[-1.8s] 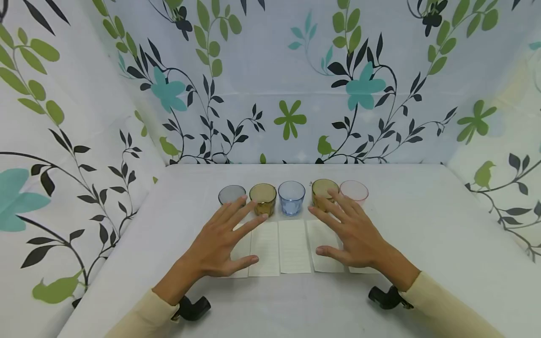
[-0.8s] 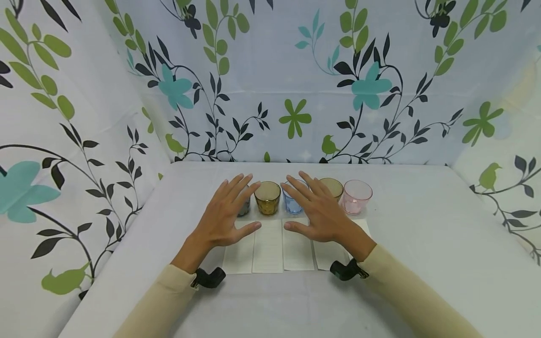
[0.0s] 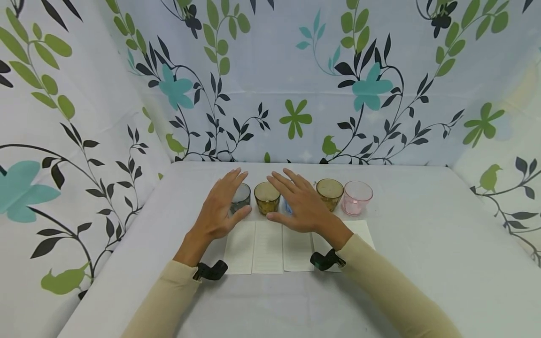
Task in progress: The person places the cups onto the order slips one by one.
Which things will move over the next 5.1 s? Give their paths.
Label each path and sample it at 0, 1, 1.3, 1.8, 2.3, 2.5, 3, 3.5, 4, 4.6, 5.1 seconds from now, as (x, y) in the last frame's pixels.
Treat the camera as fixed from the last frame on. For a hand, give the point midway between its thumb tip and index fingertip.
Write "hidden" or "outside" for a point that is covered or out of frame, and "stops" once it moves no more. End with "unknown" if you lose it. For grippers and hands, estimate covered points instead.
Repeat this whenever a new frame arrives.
gray glass cup: (240, 198) (240, 198) (240, 198) (240, 198) (240, 198) (240, 198) (240, 198) (230, 196) (231, 191) (233, 188) (233, 185)
left hand: (244, 190) (227, 183) (222, 181) (219, 180) (215, 179) (215, 179) (216, 182) (213, 181) (211, 180) stops
right hand: (263, 195) (238, 194) (233, 194) (231, 189) (232, 189) (234, 190) (236, 195) (235, 195) (233, 192) (234, 186) (235, 184)

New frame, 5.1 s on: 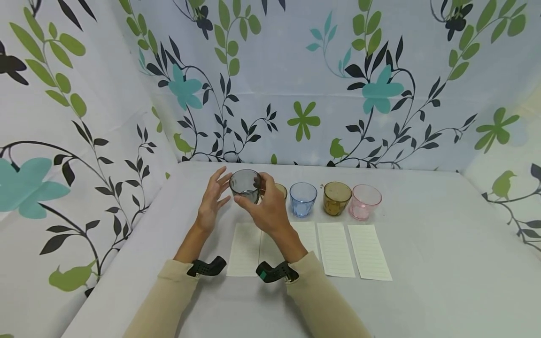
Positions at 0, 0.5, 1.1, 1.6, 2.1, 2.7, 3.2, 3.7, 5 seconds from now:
gray glass cup: (245, 186) (245, 194) (242, 212) (243, 223) (243, 229) stops
left hand: (218, 176) (219, 178) (223, 185) (225, 189) (225, 189) (226, 191) (229, 194) (226, 199) (241, 202)
right hand: (243, 185) (244, 194) (241, 209) (240, 220) (240, 226) (241, 226) (252, 212) (264, 199) (269, 188)

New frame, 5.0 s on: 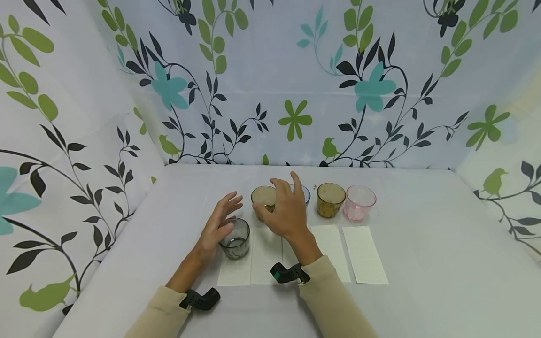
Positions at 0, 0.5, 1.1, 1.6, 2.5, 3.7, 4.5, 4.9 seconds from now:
amber glass cup: (265, 200) (265, 200) (265, 200) (264, 198) (270, 195) (270, 203) (269, 215) (267, 222)
left hand: (231, 207) (229, 205) (229, 205) (230, 207) (238, 217) (242, 231) stops
right hand: (260, 192) (260, 193) (259, 197) (259, 196) (264, 192) (264, 200) (261, 212) (259, 220)

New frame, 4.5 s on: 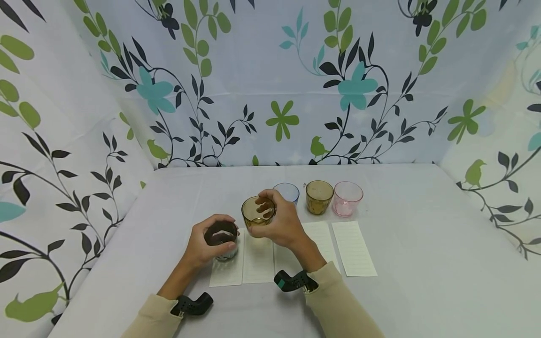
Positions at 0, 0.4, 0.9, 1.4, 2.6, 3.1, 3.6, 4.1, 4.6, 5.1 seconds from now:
amber glass cup: (257, 214) (255, 222) (254, 230) (255, 235) stops
right hand: (250, 212) (248, 219) (247, 228) (248, 233) (245, 230) (242, 229) (246, 218) (256, 205) (263, 195) (275, 186)

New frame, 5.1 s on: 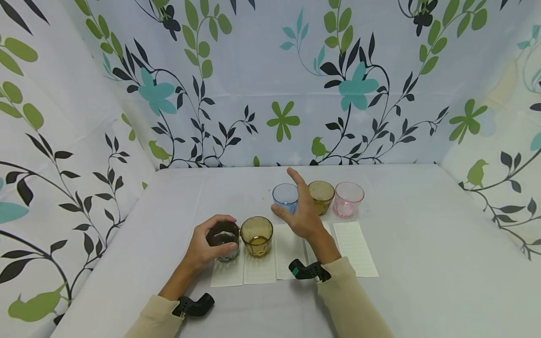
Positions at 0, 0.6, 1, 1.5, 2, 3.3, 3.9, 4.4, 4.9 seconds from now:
right hand: (276, 186) (278, 186) (280, 186) (283, 190) (284, 191) (275, 196) (278, 195) (283, 195) (284, 202)

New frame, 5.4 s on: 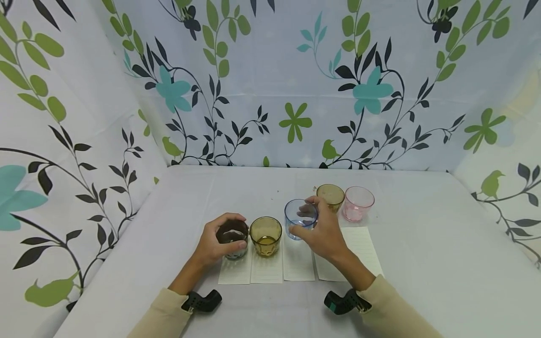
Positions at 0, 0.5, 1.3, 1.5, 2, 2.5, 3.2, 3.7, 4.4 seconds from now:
blue glass cup: (300, 218) (299, 225) (297, 232) stops
right hand: (293, 213) (290, 219) (291, 227) (291, 228) (290, 228) (290, 228) (287, 225) (289, 202) (303, 186)

